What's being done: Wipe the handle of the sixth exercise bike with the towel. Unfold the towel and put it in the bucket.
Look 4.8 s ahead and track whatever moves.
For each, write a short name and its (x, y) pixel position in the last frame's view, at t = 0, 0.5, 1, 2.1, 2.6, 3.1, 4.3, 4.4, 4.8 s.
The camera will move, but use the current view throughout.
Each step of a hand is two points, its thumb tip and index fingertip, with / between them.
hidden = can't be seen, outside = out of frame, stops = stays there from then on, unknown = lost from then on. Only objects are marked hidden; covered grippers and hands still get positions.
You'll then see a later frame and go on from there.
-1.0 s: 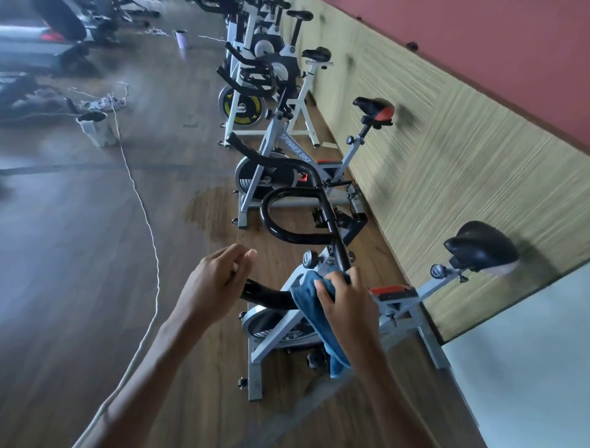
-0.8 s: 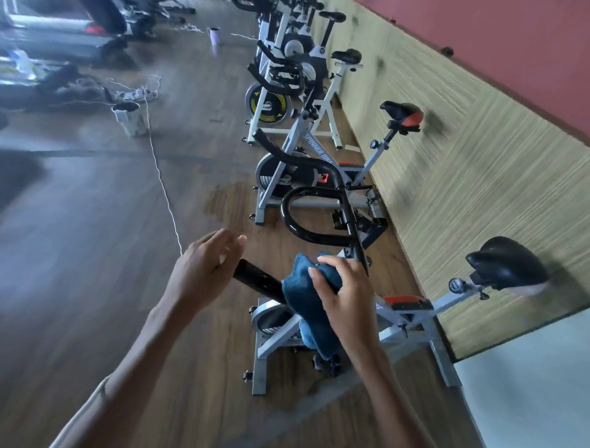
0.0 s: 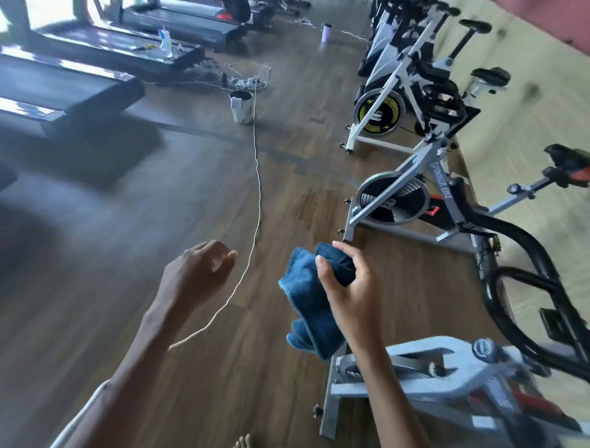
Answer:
blue towel: (312, 297) (289, 180) (278, 102) (265, 29) (252, 17) (243, 10) outside stops
left hand: (233, 253)/(227, 260) (225, 160)/(221, 167) (221, 92)/(217, 99) (242, 27)/(240, 32) (237, 19)/(237, 22) (242, 9)/(240, 10) outside outside outside
right hand: (321, 258)/(329, 243) (291, 158)/(297, 153) (278, 85)/(281, 89) (266, 19)/(267, 23) (252, 10)/(254, 11) (245, 3)/(244, 1) outside outside outside

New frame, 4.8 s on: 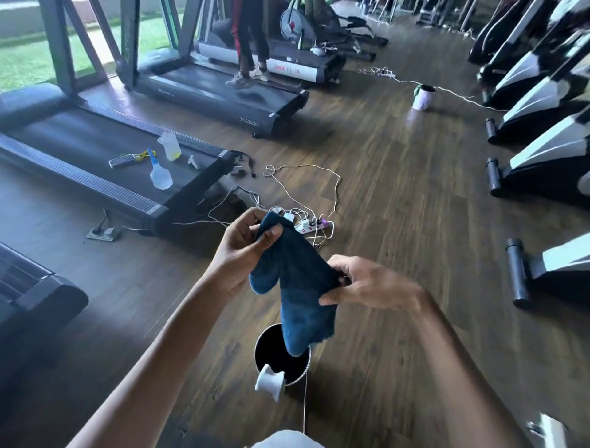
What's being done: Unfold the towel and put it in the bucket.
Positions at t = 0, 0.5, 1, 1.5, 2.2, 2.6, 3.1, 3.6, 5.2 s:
blue towel: (297, 281) (288, 274) (266, 276) (266, 292) (254, 274) (276, 294) (265, 289) (267, 280) (276, 370)
left hand: (281, 229)/(280, 224) (239, 216)/(240, 210) (232, 221)/(229, 215) (198, 219)/(198, 218) (168, 216)/(166, 219) (252, 248)/(259, 251) (268, 266)/(268, 244) (254, 254)/(257, 239) (249, 348)/(255, 343)
right hand: (317, 302)/(316, 288) (326, 288)/(320, 271) (327, 290)/(314, 290) (310, 282)/(310, 293) (348, 274)/(342, 271) (295, 252)/(297, 257) (297, 250)/(271, 246) (309, 279)/(299, 261) (294, 359)/(295, 353)

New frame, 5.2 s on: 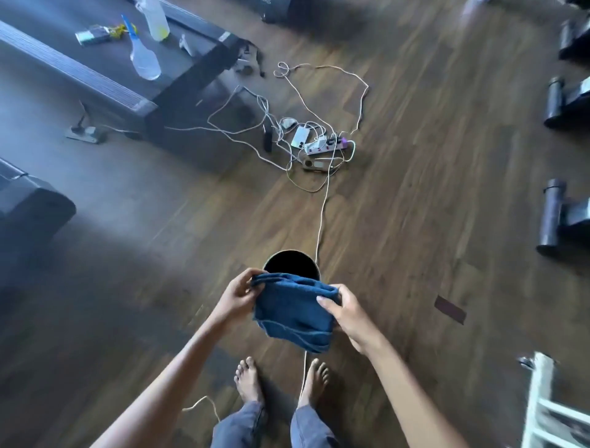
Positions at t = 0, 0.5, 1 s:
left hand: (263, 284)/(271, 278) (274, 293)/(281, 290) (284, 304)/(284, 303)
right hand: (317, 299)/(319, 293) (308, 303)/(306, 297) (305, 311)/(308, 293)

